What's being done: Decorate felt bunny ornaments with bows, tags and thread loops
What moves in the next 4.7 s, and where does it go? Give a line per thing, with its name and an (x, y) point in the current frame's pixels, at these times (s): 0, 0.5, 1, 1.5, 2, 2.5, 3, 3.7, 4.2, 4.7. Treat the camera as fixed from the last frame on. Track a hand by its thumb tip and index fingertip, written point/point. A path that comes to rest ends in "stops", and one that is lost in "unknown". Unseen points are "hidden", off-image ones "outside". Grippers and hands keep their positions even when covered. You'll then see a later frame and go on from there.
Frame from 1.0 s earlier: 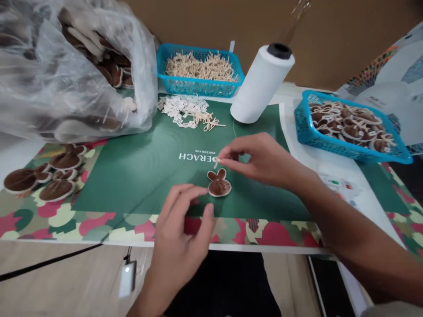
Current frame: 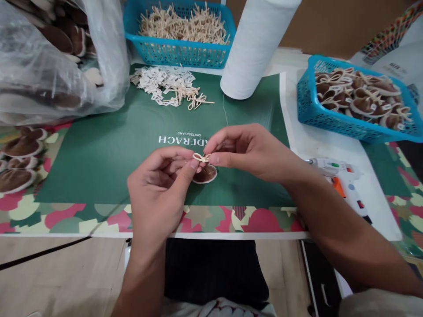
left hand: (202, 159)/(195, 154) (196, 168)/(202, 164) (196, 170)/(207, 162) (199, 165)/(204, 164) (200, 166)/(206, 164) (202, 165)/(204, 163) (201, 167)/(204, 164) (198, 169)/(207, 168) (198, 180)/(208, 165) (200, 181)/(209, 167)
right hand: (207, 164)/(205, 157) (204, 161)/(202, 164) (205, 161)/(203, 166) (204, 161)/(203, 162) (206, 162)/(204, 160) (202, 166)/(205, 163) (204, 168)/(207, 163) (208, 145)/(207, 148) (171, 100)/(164, 105) (163, 106)/(157, 107)

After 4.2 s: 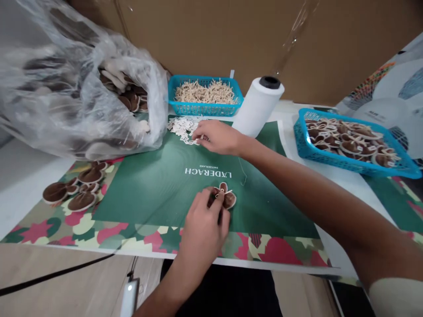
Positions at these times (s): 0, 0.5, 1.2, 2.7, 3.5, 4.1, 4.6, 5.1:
small white tag: hidden hidden (202, 136) (226, 205) (235, 211) (242, 215) (240, 199) (241, 202)
left hand: (221, 204)/(229, 192) (223, 205)/(230, 193) (219, 202)/(224, 187) (226, 204)/(222, 199) (215, 198)/(218, 200) (233, 220)/(236, 220) (234, 203)/(236, 200) (236, 200)/(237, 199)
right hand: (200, 141)/(194, 143) (193, 144)/(187, 144) (205, 135)/(197, 140) (226, 200)/(229, 202) (271, 208)/(270, 209) (251, 212)/(248, 218) (245, 197)/(240, 200) (249, 198)/(245, 200)

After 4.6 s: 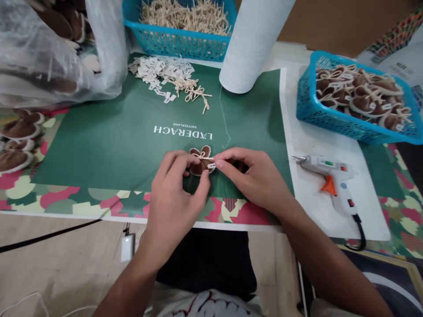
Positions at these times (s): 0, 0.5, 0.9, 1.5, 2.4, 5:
right hand: (217, 162)/(212, 166) (221, 164)/(217, 166) (219, 180)/(209, 170) (221, 181)/(209, 172) (222, 185)/(212, 170) (403, 84)/(406, 86)

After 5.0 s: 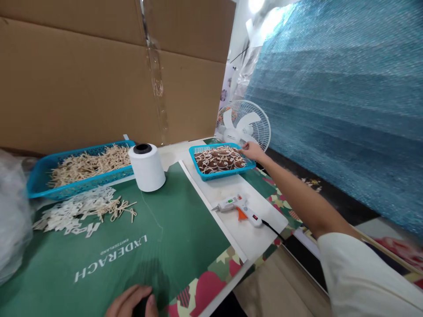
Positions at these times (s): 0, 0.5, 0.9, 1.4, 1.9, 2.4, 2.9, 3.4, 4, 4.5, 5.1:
white hot glue gun: (239, 204) (239, 204) (239, 204) (239, 204) (233, 214) (225, 227) (203, 244) (202, 249) (199, 248) (202, 246) (203, 247)
brown felt bunny: hidden hidden hidden outside (154, 294) (156, 289) (159, 282) (160, 280) stops
right hand: (240, 149)/(242, 147) (245, 151)/(239, 152) (232, 287)/(219, 295) (211, 264)/(202, 254) unknown

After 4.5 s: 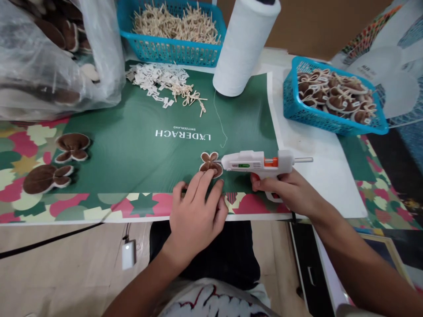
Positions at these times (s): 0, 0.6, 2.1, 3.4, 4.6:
white hot glue gun: (260, 164) (261, 165) (267, 181) (273, 180) (323, 160)
brown felt bunny: (211, 166) (211, 165) (211, 164) (212, 163) (201, 162)
left hand: (219, 195)/(222, 183) (220, 195)/(223, 183) (221, 196)/(220, 196) (221, 196)/(220, 196) (211, 196)/(211, 195)
right hand: (253, 182)/(255, 183) (252, 183)/(254, 185) (259, 199)/(262, 202) (263, 197)/(266, 201) (319, 178)/(332, 191)

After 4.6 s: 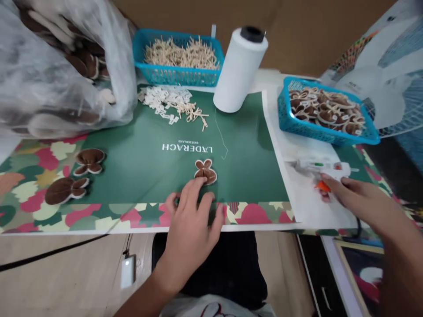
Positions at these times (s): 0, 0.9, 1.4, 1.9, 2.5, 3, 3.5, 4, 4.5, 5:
cream string bow: hidden (196, 145) (203, 173) (205, 166) stops
left hand: (215, 205)/(216, 205) (196, 196)/(195, 179) (203, 173)/(205, 172) (213, 166)/(198, 155) (201, 169)/(205, 167) (202, 169)/(207, 169) (202, 167)/(207, 166) stops
right hand: (320, 187)/(334, 200) (193, 139)/(200, 143) (211, 159)/(204, 153) (209, 168)/(206, 173) (208, 163)/(205, 165) (207, 164)/(205, 167) (208, 162)/(205, 164) (207, 163)/(207, 165) stops

